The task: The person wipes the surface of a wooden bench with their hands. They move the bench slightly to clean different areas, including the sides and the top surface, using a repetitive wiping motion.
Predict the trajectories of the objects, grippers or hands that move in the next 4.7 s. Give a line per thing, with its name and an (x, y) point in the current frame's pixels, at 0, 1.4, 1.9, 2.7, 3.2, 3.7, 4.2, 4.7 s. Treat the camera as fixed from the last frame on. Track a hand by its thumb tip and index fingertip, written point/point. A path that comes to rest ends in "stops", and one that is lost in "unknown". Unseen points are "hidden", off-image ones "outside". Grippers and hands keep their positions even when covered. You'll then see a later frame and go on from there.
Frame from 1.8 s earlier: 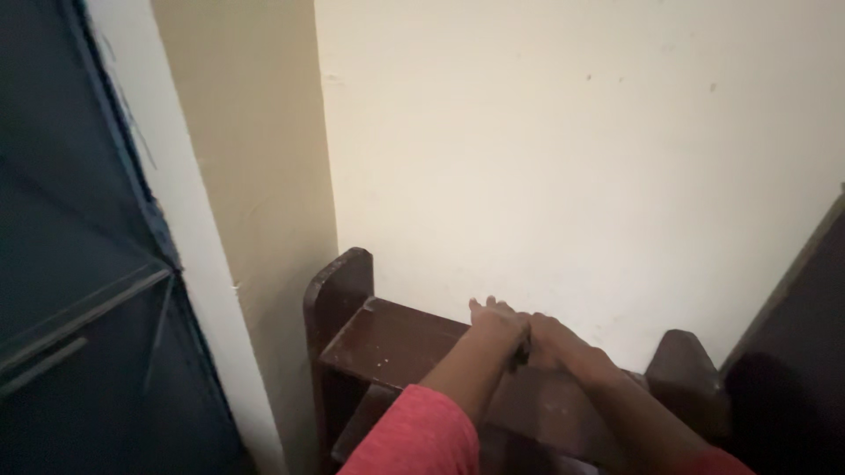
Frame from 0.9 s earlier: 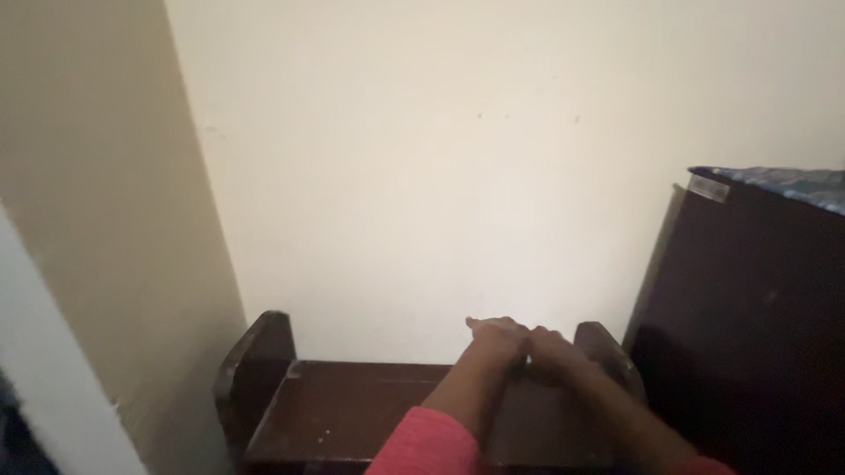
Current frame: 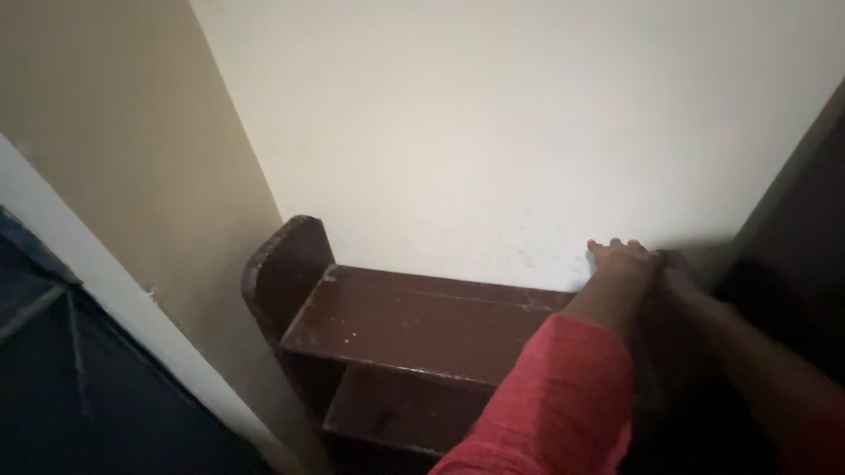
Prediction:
dark brown wooden bench with shelves: (469, 340) (469, 340) (469, 340) (410, 350) (402, 352) (397, 350) (373, 358) (346, 353)
left hand: (655, 279)/(653, 260) (315, 325)/(311, 298) (249, 296)/(245, 288) (249, 331)/(239, 321) (262, 318)/(248, 310) (258, 318)/(242, 311) (251, 312)/(233, 307) (249, 305)/(227, 298)
right hand: (606, 274)/(615, 253) (377, 310)/(380, 280) (277, 308)/(253, 280) (255, 308)/(247, 303) (269, 293)/(261, 292) (261, 303)/(249, 295) (253, 301)/(241, 302) (253, 304)/(237, 298)

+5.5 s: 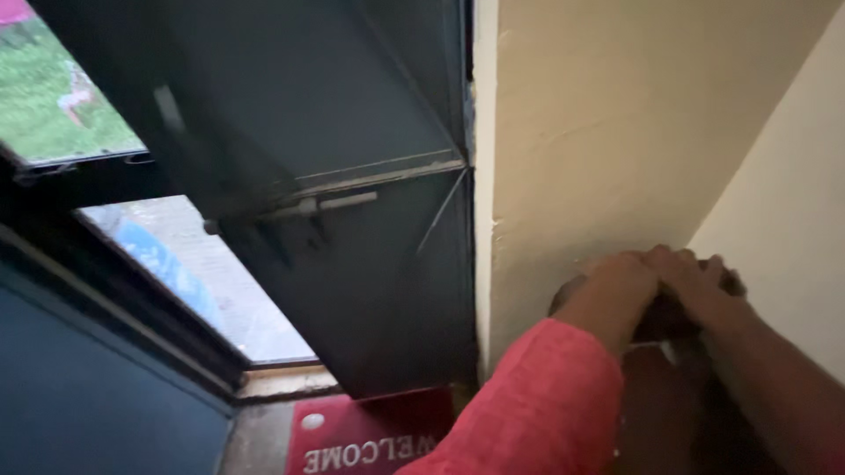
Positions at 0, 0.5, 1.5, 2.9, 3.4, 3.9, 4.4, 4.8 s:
dark brown wooden bench with shelves: (673, 435) outside (689, 474) outside outside outside outside outside
left hand: (610, 287)/(600, 246) (612, 303)/(614, 250) (630, 288)/(625, 271) (654, 307)/(652, 287) (659, 319)/(670, 277) (656, 319)/(671, 273) (668, 309)/(665, 277) (640, 360)/(639, 271)
right hand: (634, 296)/(629, 268) (626, 318)/(625, 270) (667, 289)/(663, 270) (714, 453)/(763, 413) outside outside (699, 398)/(702, 352) (651, 307)/(652, 266)

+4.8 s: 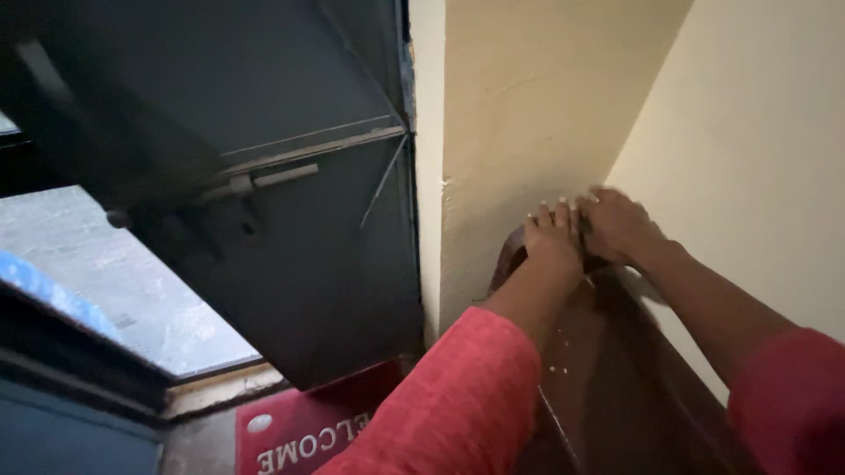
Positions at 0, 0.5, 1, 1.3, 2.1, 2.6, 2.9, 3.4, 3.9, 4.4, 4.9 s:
dark brown wooden bench with shelves: (640, 416) (626, 412) (620, 411) (622, 416) (632, 427) (628, 447) (630, 455) (616, 461) (641, 431) outside (678, 469)
left hand: (584, 282)/(574, 206) (565, 275)/(561, 208) (563, 280)/(544, 214) (553, 270)/(545, 219) (559, 268)/(553, 212) (580, 234)/(572, 218) (566, 238)/(562, 197) (545, 254)/(549, 212) (558, 246)/(561, 200) (625, 361)/(619, 300) (638, 373)/(617, 303)
right hand: (587, 235)/(584, 201) (572, 235)/(570, 211) (555, 235)/(554, 212) (560, 237)/(554, 212) (578, 240)/(579, 205) (594, 220)/(585, 207) (584, 236)/(576, 212) (600, 289)/(619, 282) (611, 314)/(619, 322) (627, 312)/(644, 289) (595, 272)/(605, 205)

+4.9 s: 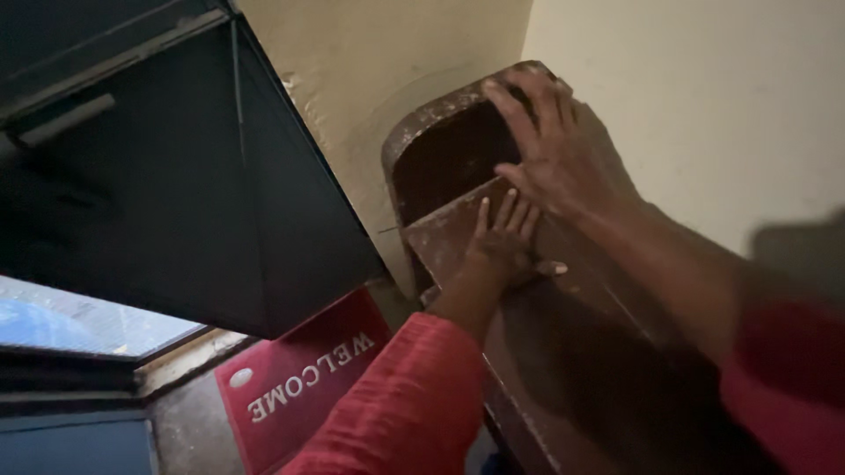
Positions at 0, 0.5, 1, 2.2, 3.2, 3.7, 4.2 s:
dark brown wooden bench with shelves: (614, 363) (574, 343) (561, 345) (548, 294) (556, 321) (668, 379) (668, 379)
left hand: (566, 270)/(535, 201) (517, 250)/(522, 190) (450, 208)/(453, 163) (457, 137)/(455, 124) (485, 171)/(482, 83) (623, 276)/(637, 199) (682, 404)/(677, 312)
right hand: (500, 174)/(493, 86) (423, 183)/(421, 128) (461, 154)/(456, 136) (498, 119)/(498, 108) (511, 160)/(502, 83) (638, 238)/(661, 174) (699, 386)/(739, 352)

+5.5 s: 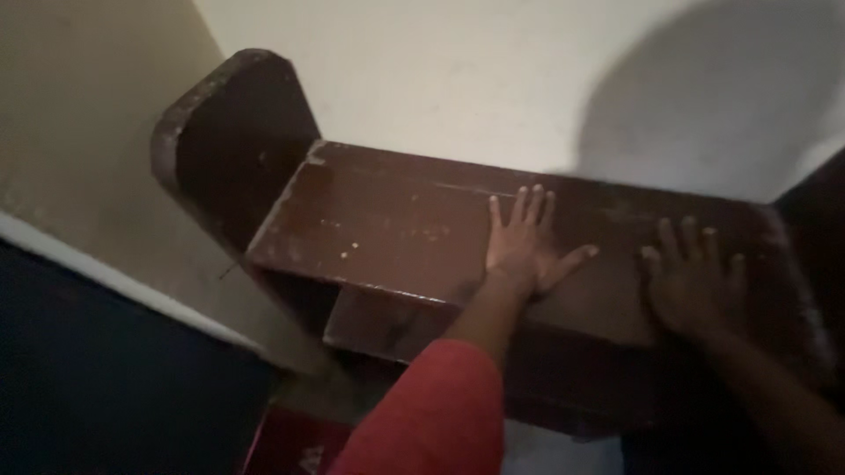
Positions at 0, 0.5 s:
left hand: (597, 252)/(549, 190) (571, 218)/(535, 174)
right hand: (649, 252)/(672, 221) (638, 236)/(649, 206)

